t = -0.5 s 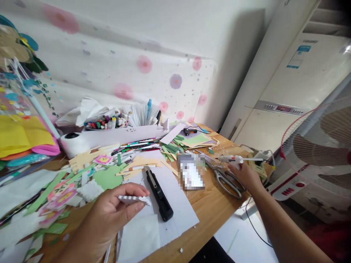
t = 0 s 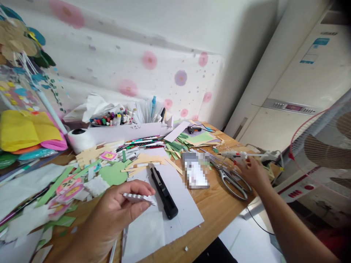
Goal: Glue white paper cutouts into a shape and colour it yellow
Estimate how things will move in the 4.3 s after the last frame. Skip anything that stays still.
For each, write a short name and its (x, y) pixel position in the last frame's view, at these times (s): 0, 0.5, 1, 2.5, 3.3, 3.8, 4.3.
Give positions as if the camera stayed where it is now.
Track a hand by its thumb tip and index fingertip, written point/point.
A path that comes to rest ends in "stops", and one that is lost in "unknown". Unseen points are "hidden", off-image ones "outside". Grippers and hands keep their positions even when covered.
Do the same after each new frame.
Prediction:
white zigzag-edged paper cutout: (139, 197) (133, 219) (137, 203) (142, 207) stops
left hand: (149, 199)/(148, 197) (142, 218)/(139, 219) (148, 208)/(145, 204) (151, 213)/(149, 207) (149, 211)/(146, 208) (148, 215)/(149, 213) (150, 215)/(148, 213)
right hand: (238, 161)/(244, 159) (176, 209)/(169, 188) (248, 189)/(235, 182) (152, 211)/(157, 211) (156, 207)/(157, 212) (159, 209)/(159, 216) (155, 209)/(157, 214)

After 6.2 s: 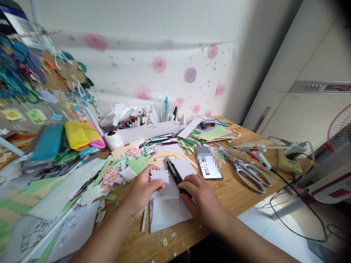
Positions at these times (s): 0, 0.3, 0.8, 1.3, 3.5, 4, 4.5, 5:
white zigzag-edged paper cutout: (160, 176) (150, 195) (165, 245) (176, 234) (175, 210) (178, 237) (185, 253) outside
thin white paper square: (166, 210) (167, 215) (178, 218) (192, 235) (178, 201) (181, 232) (191, 251) outside
left hand: (165, 178)/(160, 171) (159, 193)/(153, 189) (165, 239)/(161, 233) (179, 232)/(176, 224) unknown
right hand: (184, 194)/(177, 190) (173, 212)/(170, 198) (183, 212)/(184, 213) (193, 241)/(184, 214) (183, 211)/(180, 196) (187, 235)/(182, 210) (196, 252)/(190, 211) (195, 254)/(190, 242)

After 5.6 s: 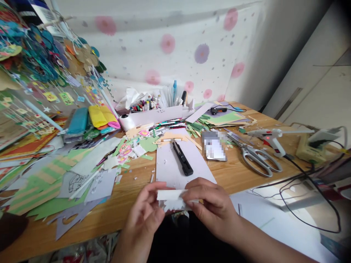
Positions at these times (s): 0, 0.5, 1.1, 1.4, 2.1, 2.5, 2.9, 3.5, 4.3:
white zigzag-edged paper cutout: (174, 205) (167, 204) (176, 191) (178, 186) (179, 188) (177, 189) (175, 189) (175, 189) (177, 195)
thin white paper square: (174, 196) (174, 197) (178, 187) (182, 184) (182, 184) (179, 187) (177, 186) (177, 186) (179, 191)
left hand: (164, 204)/(165, 184) (175, 197)/(171, 189) (177, 183)/(178, 175) (180, 182)/(177, 173) (181, 184)/(177, 175) (179, 184)/(176, 175) (174, 183)/(171, 172) (176, 184)/(172, 176) (177, 187)/(176, 182)
right hand: (190, 201)/(181, 202) (182, 205)/(177, 192) (191, 185)/(187, 186) (200, 180)/(199, 189) (192, 187)/(194, 184) (188, 190)/(192, 182) (188, 191)/(192, 182) (189, 189)/(192, 182) (183, 198)/(189, 181)

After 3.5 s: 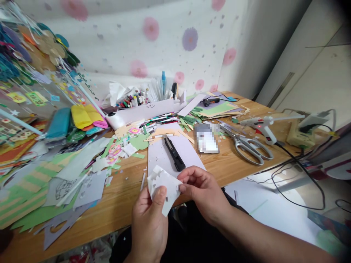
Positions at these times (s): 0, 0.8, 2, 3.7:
left hand: (164, 185)/(161, 175) (165, 187)/(165, 182) (165, 182)/(161, 172) (164, 189)/(163, 176)
right hand: (177, 189)/(180, 180) (170, 199)/(178, 180) (184, 182)/(188, 185) (178, 189)/(182, 185)

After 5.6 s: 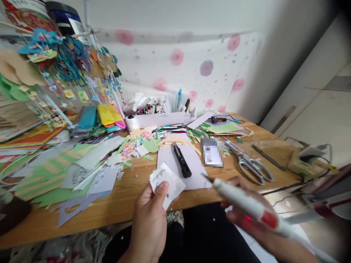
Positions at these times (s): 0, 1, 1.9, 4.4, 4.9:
white hot glue gun: (250, 206) (209, 231) (207, 230) (276, 154) (276, 154)
white zigzag-edged paper cutout: (165, 185) (151, 193) (150, 194) hidden (195, 215)
thin white paper square: (168, 184) (154, 190) (153, 191) hidden (197, 217)
left hand: (169, 180)/(165, 171) (155, 191)/(154, 179) (154, 192)/(154, 180) unknown
right hand: (226, 212)/(227, 206) (197, 229)/(193, 225) (194, 214)/(202, 230) (256, 163)/(253, 155) (205, 198)/(198, 199)

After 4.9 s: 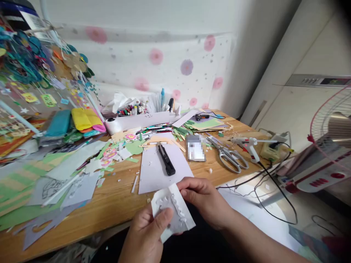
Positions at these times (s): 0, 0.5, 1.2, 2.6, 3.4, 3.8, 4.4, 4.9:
white zigzag-edged paper cutout: (171, 210) (167, 215) (168, 221) (160, 229) (161, 225) (160, 224) (155, 226) (159, 225)
thin white paper square: (173, 212) (169, 217) (170, 224) (160, 234) (162, 226) (161, 224) (157, 229) (160, 227)
left hand: (173, 204)/(176, 200) (170, 208)/(174, 202) (172, 211)/(173, 218) (163, 216)/(168, 219) (165, 214)/(171, 218) (163, 213)/(165, 226) (160, 211)/(166, 220) (163, 213)/(170, 211)
right hand: (180, 193)/(175, 195) (173, 204)/(173, 202) (176, 202)/(170, 205) (176, 213)/(168, 218) (173, 210)/(169, 221) (167, 212)/(164, 217) (171, 212)/(164, 217) (169, 214)/(166, 222)

